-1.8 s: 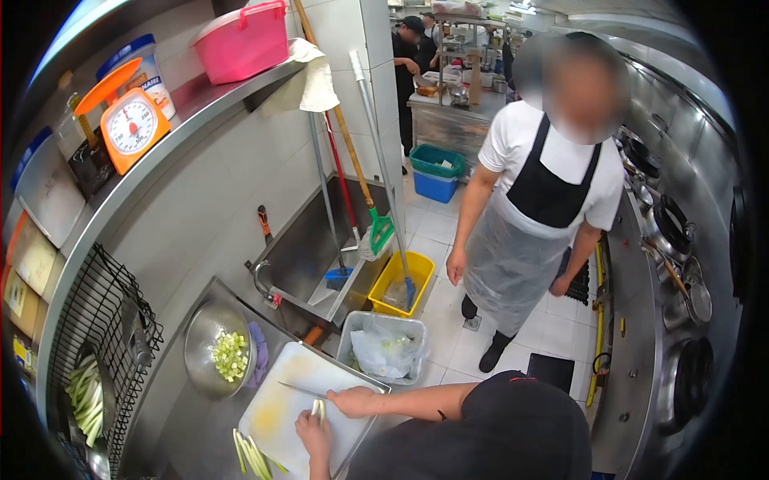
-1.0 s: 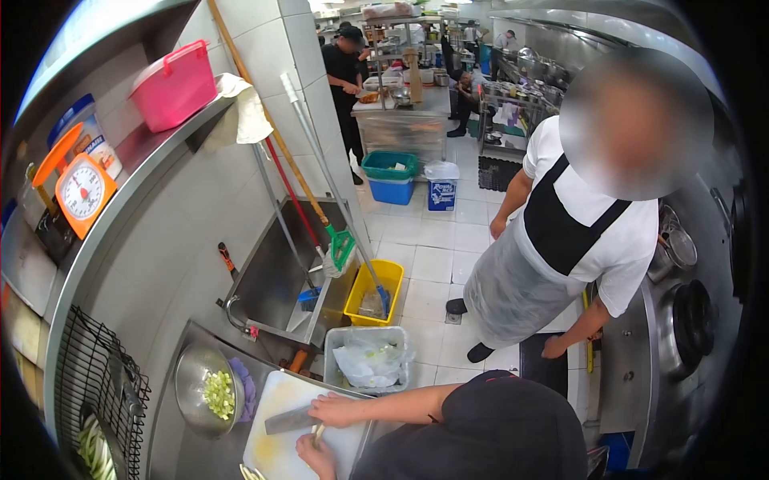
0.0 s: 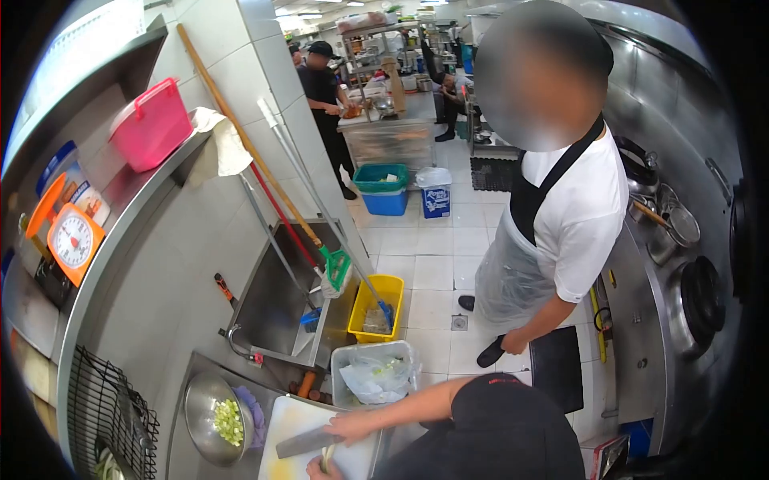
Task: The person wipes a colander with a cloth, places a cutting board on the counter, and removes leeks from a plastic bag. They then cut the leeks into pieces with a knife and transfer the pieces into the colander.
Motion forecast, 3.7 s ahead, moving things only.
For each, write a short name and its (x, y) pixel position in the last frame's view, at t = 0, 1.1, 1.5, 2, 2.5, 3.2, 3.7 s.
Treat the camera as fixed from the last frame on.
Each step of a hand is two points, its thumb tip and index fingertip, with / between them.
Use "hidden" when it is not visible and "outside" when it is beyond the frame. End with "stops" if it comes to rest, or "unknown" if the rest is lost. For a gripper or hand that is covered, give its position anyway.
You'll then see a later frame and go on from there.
right hand: (348, 439)/(329, 428) (340, 436)/(336, 434) stops

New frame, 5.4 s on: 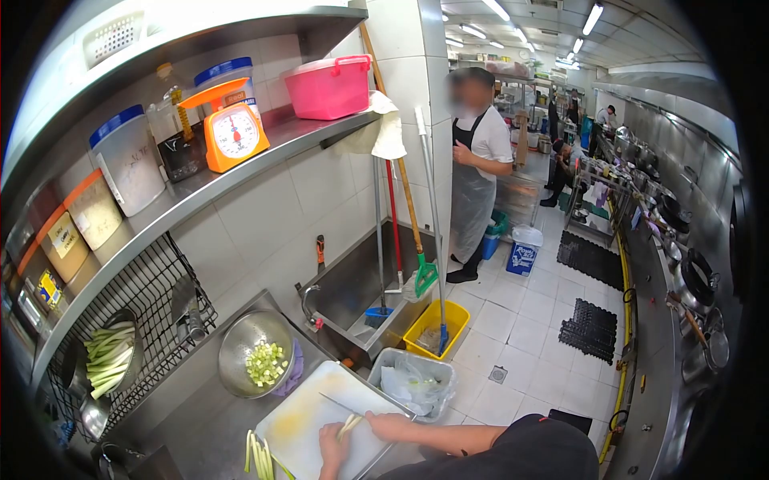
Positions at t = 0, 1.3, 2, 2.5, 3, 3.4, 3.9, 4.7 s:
cleaver with wooden handle: (348, 409) (363, 409) (356, 416) (372, 404) (369, 408) (364, 410) (360, 429) (348, 429)
left hand: (348, 429)/(342, 424) (346, 429)/(340, 420) (349, 425)/(345, 416) (349, 423)/(344, 415) (344, 417)/(345, 411) (324, 431)/(319, 421) (344, 431)/(340, 422) (342, 435)/(336, 428)
right hand: (377, 422)/(372, 416) (390, 425)/(392, 418) (387, 434)/(387, 426) (400, 422)/(403, 415) (398, 426)/(399, 419) (392, 432)/(395, 424) (391, 448)/(392, 439) (382, 444)/(380, 438)

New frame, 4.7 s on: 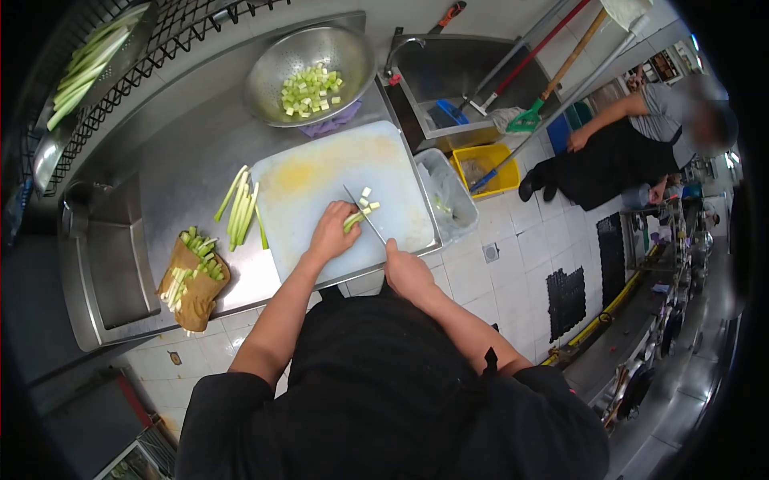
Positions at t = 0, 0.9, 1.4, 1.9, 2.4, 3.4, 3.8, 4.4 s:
cleaver with wooden handle: (368, 220) (362, 220) (354, 229) (367, 229) (355, 237) (336, 229) (343, 240) (359, 230)
small bunch of leek stalks: (353, 220) (343, 228) (339, 232) (316, 249) (331, 227) (327, 223) (324, 226) (323, 230)
left hand: (354, 222)/(353, 208) (345, 232)/(340, 216) (341, 233)/(339, 220) (316, 249)/(313, 240) (330, 229)/(332, 221) (320, 231)/(318, 225) (320, 233)/(319, 226) (326, 230)/(323, 221)
right hand: (393, 260)/(395, 251) (389, 260)/(393, 251) (385, 265)/(386, 257) (394, 264)/(399, 255) (388, 275)/(391, 265) (371, 263)/(372, 253) (378, 275)/(381, 265) (388, 270)/(393, 259)

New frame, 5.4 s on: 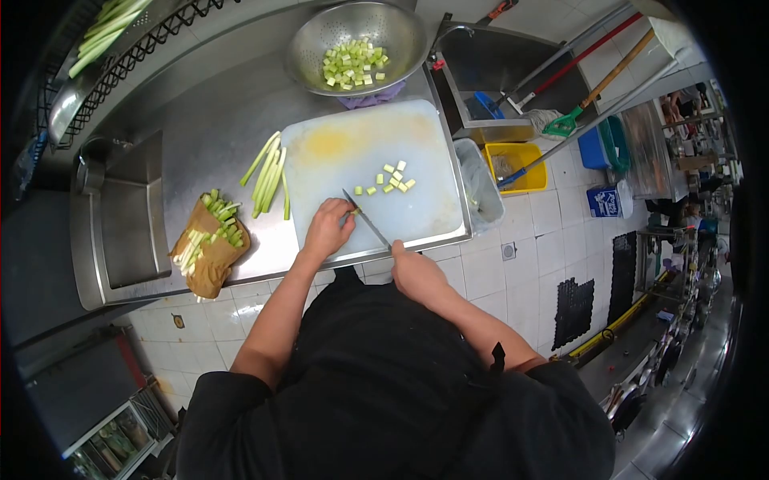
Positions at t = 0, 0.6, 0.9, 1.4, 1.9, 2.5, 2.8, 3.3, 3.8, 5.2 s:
cleaver with wooden handle: (370, 222) (416, 232) (451, 233) (510, 232) (501, 216) (451, 233) (423, 214) (401, 153) (410, 230) (625, 283)
small bunch of leek stalks: (353, 212) (339, 225) (332, 231) (332, 231) (308, 228) (477, 194) (477, 194) hidden hidden hidden
handful of chopped leek pieces: (390, 180) (390, 180) (390, 180) (390, 180) (390, 180) (405, 178) (405, 182) (389, 65) hidden hidden
left hand: (349, 214)/(350, 206) (363, 206)/(365, 192) (391, 209)/(394, 198) (433, 180)/(435, 171) (319, 224)/(313, 215) (410, 163)/(404, 148) (417, 174)/(406, 157) (408, 50)/(403, 52) (356, 199)/(365, 183) (268, 164)/(260, 153)
right hand: (399, 264)/(401, 252) (427, 270)/(435, 266) (454, 268)/(461, 268) (509, 235)/(506, 248) (510, 230)/(500, 249) (455, 250)/(450, 259) (418, 236)/(418, 247) (400, 176)/(396, 186) (412, 247)/(408, 256) unknown

